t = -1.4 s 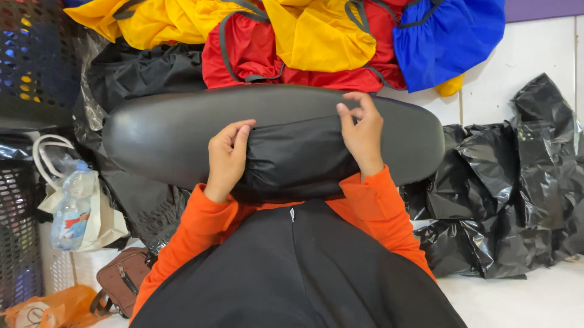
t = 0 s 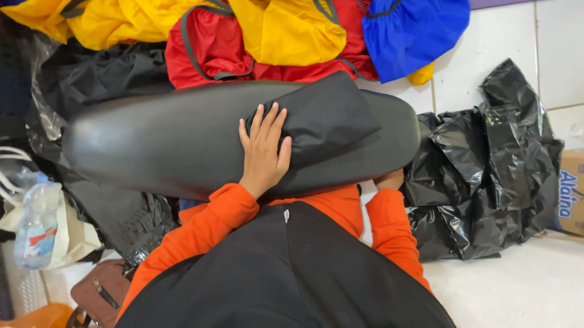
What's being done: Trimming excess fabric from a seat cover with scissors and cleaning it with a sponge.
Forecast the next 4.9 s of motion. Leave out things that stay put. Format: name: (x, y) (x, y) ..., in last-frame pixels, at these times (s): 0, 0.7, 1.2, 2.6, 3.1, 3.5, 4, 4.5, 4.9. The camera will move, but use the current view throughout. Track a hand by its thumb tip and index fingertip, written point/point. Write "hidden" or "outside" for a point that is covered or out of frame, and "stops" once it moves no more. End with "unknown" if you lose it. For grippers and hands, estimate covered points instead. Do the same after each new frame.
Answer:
black fabric seat cover: (319, 117) (330, 129) (334, 130) (316, 129) (321, 131) (304, 70) (315, 127) (311, 127) (312, 112)
yellow sponge: hidden (405, 139) (396, 113) (339, 132) (373, 123) (399, 123) (341, 107) (336, 105) (302, 131)
left hand: (288, 137)/(286, 111) (309, 157)/(291, 112) (308, 155)/(288, 110) (305, 154)/(287, 109) (299, 138)/(263, 97) (314, 138)/(328, 134) (313, 171)/(315, 171) (307, 171)/(311, 173) (295, 180)/(323, 176)
right hand: (394, 153)/(399, 151) (444, 122)/(444, 106) (409, 96)/(409, 92) (343, 118)/(347, 125) (379, 108)/(382, 110) (415, 113)/(413, 110) (341, 92)/(347, 92) (340, 94)/(342, 91) (304, 117)/(301, 114)

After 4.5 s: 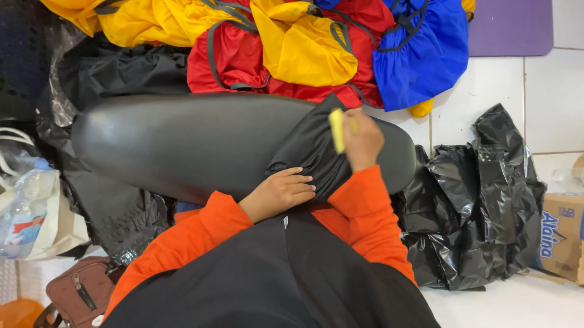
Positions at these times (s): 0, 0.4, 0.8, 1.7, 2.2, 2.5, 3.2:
black fabric seat cover: (315, 148) (317, 134) (317, 134) (314, 152) (323, 151) (315, 160) (300, 151)
yellow sponge: (340, 129) (307, 150) (303, 147) (328, 144) (397, 156) (391, 160) (391, 160)
left hand: (310, 191)/(313, 193) (302, 201)/(331, 200) (381, 222)/(411, 225) (274, 164)/(286, 163) (281, 135)/(310, 130) (269, 169)/(299, 159) (273, 140)/(255, 157)
right hand: (345, 119)/(348, 116) (310, 138)/(308, 135) (306, 132)/(303, 131) (332, 132)/(333, 129) (378, 163)/(397, 134) (306, 208)/(309, 172) (328, 144)/(335, 139)

